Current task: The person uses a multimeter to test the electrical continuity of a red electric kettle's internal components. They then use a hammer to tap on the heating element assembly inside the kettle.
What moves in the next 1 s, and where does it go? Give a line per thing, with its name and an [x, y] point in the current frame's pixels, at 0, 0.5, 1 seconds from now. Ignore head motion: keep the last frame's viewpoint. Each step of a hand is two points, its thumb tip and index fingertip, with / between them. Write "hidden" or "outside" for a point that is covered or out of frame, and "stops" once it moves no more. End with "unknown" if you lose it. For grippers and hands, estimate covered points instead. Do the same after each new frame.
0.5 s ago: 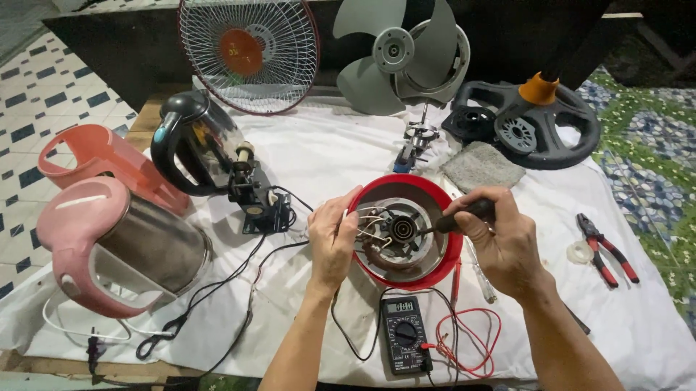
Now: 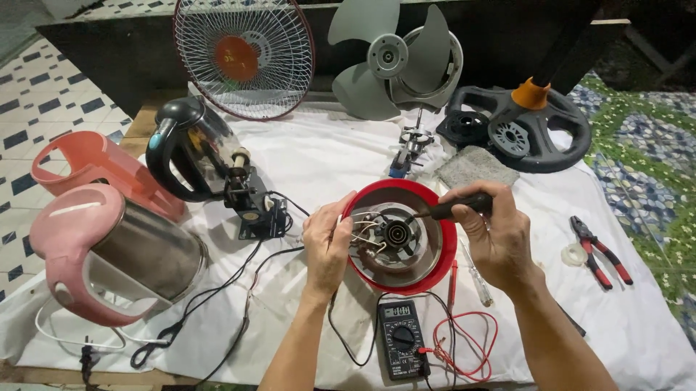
black-handled screwdriver: [452, 207] [448, 206] [437, 207]
right hand: [459, 203]/[461, 191] [455, 203]/[454, 190] [426, 214]/[435, 199]

